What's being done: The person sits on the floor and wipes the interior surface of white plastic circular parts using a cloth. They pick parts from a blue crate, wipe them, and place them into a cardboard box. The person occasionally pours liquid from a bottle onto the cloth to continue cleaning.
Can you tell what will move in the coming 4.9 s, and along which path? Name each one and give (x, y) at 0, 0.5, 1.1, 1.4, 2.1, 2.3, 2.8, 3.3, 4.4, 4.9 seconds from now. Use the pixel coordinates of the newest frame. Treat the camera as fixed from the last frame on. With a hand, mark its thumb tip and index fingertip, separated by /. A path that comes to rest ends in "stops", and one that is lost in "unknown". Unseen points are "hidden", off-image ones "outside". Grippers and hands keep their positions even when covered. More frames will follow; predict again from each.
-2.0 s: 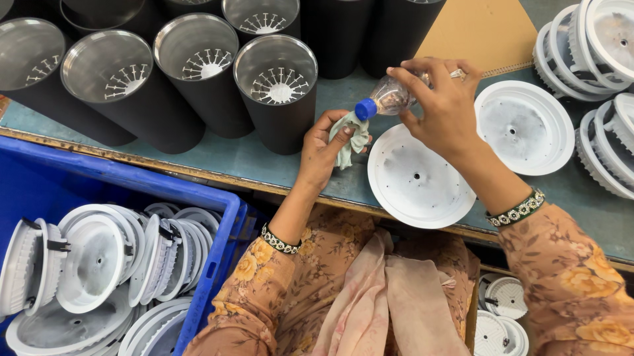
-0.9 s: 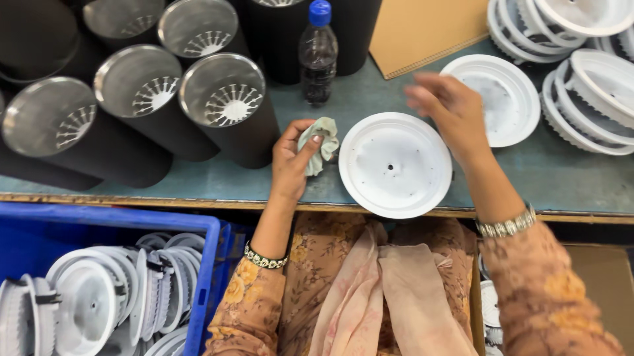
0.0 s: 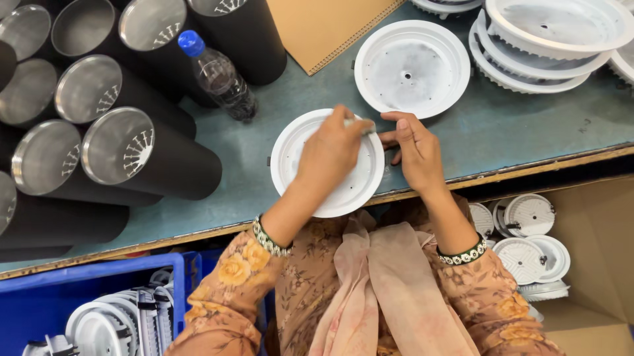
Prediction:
pale green cloth: (363, 128) (361, 135) (363, 133) (371, 162) (363, 129) (371, 157) (363, 136) (364, 137) (349, 199) (303, 212)
left hand: (358, 138)/(373, 126) (355, 145)/(372, 131) (359, 150)/(377, 135) (364, 171)/(383, 159) (359, 147)/(376, 134) (365, 161)/(384, 148) (360, 151)/(380, 136) (360, 153)/(380, 139) (343, 208)/(366, 200) (292, 218)/(317, 218)
right hand: (402, 120)/(385, 116) (396, 122)/(382, 116) (381, 95)/(337, 120) (390, 91)/(339, 116) (386, 94)/(340, 115) (388, 93)/(340, 115) (388, 95)/(341, 115) (390, 94)/(341, 116) (362, 120)/(344, 116) (357, 121)/(341, 117)

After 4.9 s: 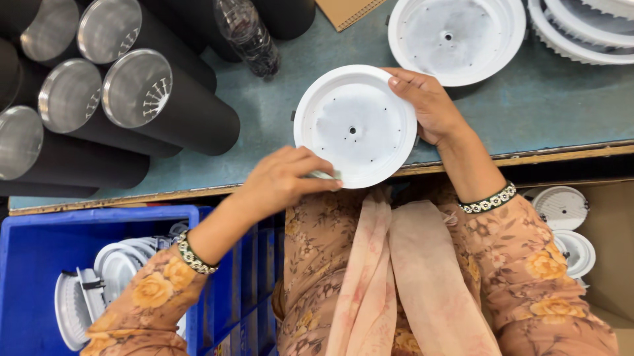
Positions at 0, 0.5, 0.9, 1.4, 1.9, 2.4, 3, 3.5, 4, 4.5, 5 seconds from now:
pale green cloth: (323, 176) (301, 97) (274, 150) (273, 117) (262, 144) (269, 159) (266, 157) (269, 157) (261, 148) (262, 148) (346, 216)
white plastic circular part: (355, 127) (347, 126) (347, 127) (346, 123) (346, 125) (347, 126) (345, 123) (344, 121) (344, 123) (343, 121) (338, 119)
left hand: (311, 182)/(337, 184) (296, 111)/(317, 103) (271, 161)/(288, 141) (270, 127)/(284, 111) (268, 152)/(276, 133) (265, 167)/(277, 144) (264, 164)/(276, 145) (263, 164)/(276, 142) (258, 156)/(270, 134) (261, 156)/(275, 131) (342, 226)/(355, 215)
right hand: (390, 80)/(371, 76) (382, 84)/(367, 77) (384, 83)/(369, 77) (378, 86)/(368, 74) (379, 87)/(372, 76) (382, 86)/(374, 75) (381, 86)/(374, 74) (381, 85)/(374, 72) (381, 85)/(374, 73) (380, 83)/(372, 72) (397, 81)/(385, 69)

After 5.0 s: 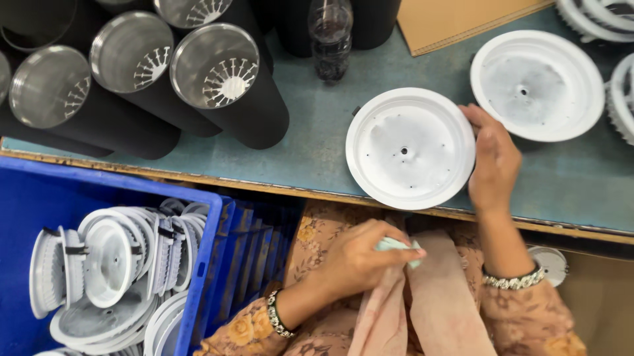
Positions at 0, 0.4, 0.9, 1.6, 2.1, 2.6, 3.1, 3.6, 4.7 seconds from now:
pale green cloth: (401, 248) (318, 150) (326, 154) (330, 157) (334, 154) (326, 155) (327, 150) (321, 148) (317, 146)
left hand: (392, 257)/(415, 251) (316, 159)/(328, 140) (321, 159)/(334, 141) (324, 160)/(339, 144) (325, 158)/(339, 142) (324, 158)/(336, 143) (324, 139)/(330, 125) (317, 135)/(323, 123) (318, 139)/(326, 122)
right hand: (487, 130)/(472, 113) (443, 246)/(439, 246) (410, 249)/(410, 249) (418, 338)/(413, 324) (411, 347)/(400, 332) (441, 254)/(437, 237) (473, 137)/(461, 127) (490, 151)/(475, 131) (465, 143)/(463, 124)

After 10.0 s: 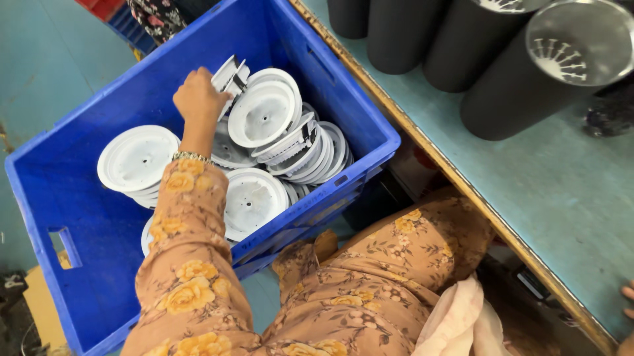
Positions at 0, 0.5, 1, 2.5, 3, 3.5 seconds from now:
pale green cloth: hidden hidden hidden hidden (231, 133) (252, 148)
nested white circular parts with black clips: (228, 83) (234, 78) (241, 77) (244, 91) (261, 89) (261, 100)
left hand: (233, 96)/(210, 79) (234, 96)/(217, 85) (245, 96)/(227, 84) (230, 108)/(224, 114) (240, 105)/(224, 104) (249, 112)/(246, 126)

